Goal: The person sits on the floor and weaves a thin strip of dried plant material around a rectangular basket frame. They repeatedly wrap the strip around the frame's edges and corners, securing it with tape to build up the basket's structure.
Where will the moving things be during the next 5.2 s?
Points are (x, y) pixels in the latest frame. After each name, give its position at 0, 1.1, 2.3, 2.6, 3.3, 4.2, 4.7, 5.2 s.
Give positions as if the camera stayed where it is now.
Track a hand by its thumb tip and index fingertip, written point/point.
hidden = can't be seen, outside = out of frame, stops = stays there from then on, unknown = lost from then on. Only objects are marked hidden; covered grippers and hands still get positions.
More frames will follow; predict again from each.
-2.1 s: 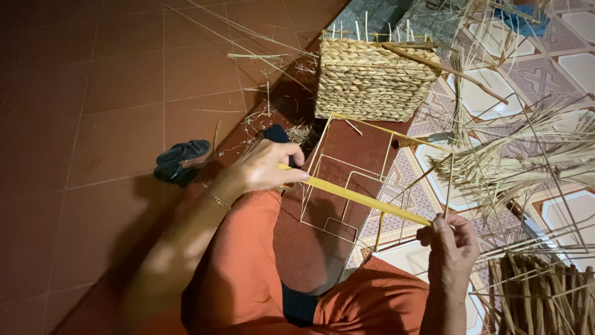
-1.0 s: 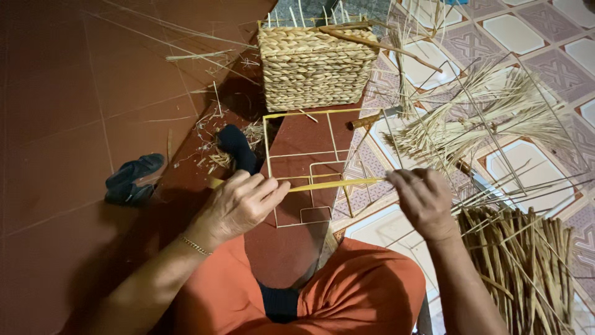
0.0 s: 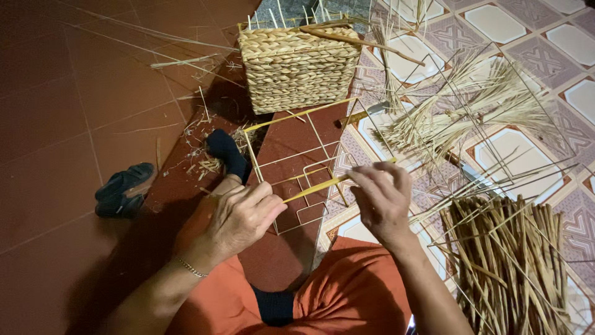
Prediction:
left hand: (280, 206)/(274, 206) (275, 211)/(294, 195) (284, 205)/(280, 198) (284, 203)/(276, 197) (286, 206)/(276, 199) stops
right hand: (350, 184)/(352, 174) (314, 194)/(329, 194) (316, 192)/(330, 177) (390, 180)/(394, 182) (370, 177)/(365, 164) (382, 164)/(378, 162) (373, 171)/(376, 178) (312, 190)/(319, 190)

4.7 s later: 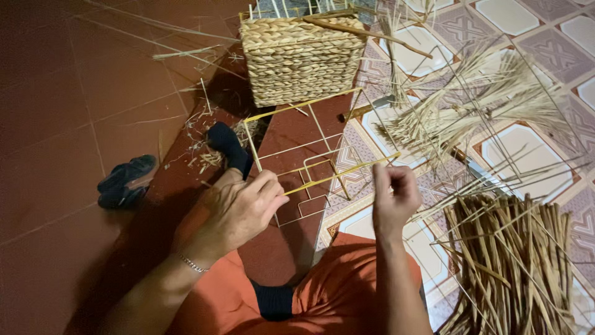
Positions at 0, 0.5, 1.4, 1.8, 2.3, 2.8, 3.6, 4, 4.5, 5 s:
rectangular wire basket frame: (312, 154) (314, 155) (317, 156) (320, 155) (321, 155) (317, 148) (302, 146) (310, 146) (317, 174) (321, 177)
roll of yellow tape: hidden hidden hidden (215, 198) (252, 204) (248, 209) (265, 203) (280, 173) (366, 199) (331, 213)
left hand: (288, 197)/(276, 195) (286, 199)/(278, 196) (287, 197)/(275, 194) (288, 197)/(273, 198) (267, 211)/(257, 172) (239, 203)/(246, 205) (257, 198)/(253, 214) (249, 188)/(268, 185) (346, 196)/(356, 196) (322, 210)/(321, 218)
right hand: (379, 164)/(382, 172) (315, 183)/(322, 183) (307, 185)/(312, 185) (308, 188)/(314, 182) (306, 187)/(306, 185) (307, 185)/(307, 181) (277, 175)/(280, 177) (352, 137)/(352, 137) (410, 190)/(406, 190) (402, 199)/(402, 201)

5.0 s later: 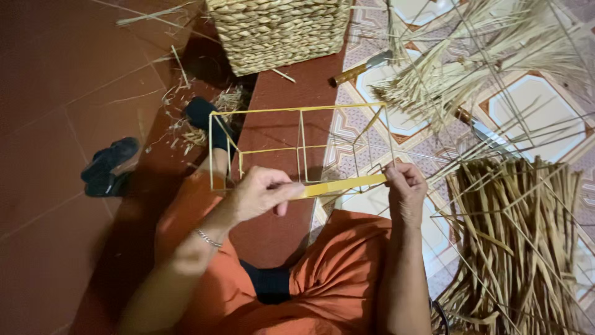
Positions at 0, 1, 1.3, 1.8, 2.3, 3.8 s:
rectangular wire basket frame: (302, 149) (314, 145) (313, 146) (311, 147) (300, 146) (300, 127)
roll of yellow tape: (309, 191) (188, 185) (197, 182) (193, 183) hidden hidden
left hand: (297, 188)/(298, 196) (207, 188)/(197, 184) (213, 182)/(198, 181) (212, 182)/(198, 183) (219, 181)/(219, 178) (249, 187)/(243, 188)
right hand: (391, 169)/(391, 170) (397, 163)/(398, 167) (397, 163)/(396, 167) (395, 164)/(396, 165) (394, 161)/(404, 159) (347, 143)/(344, 148)

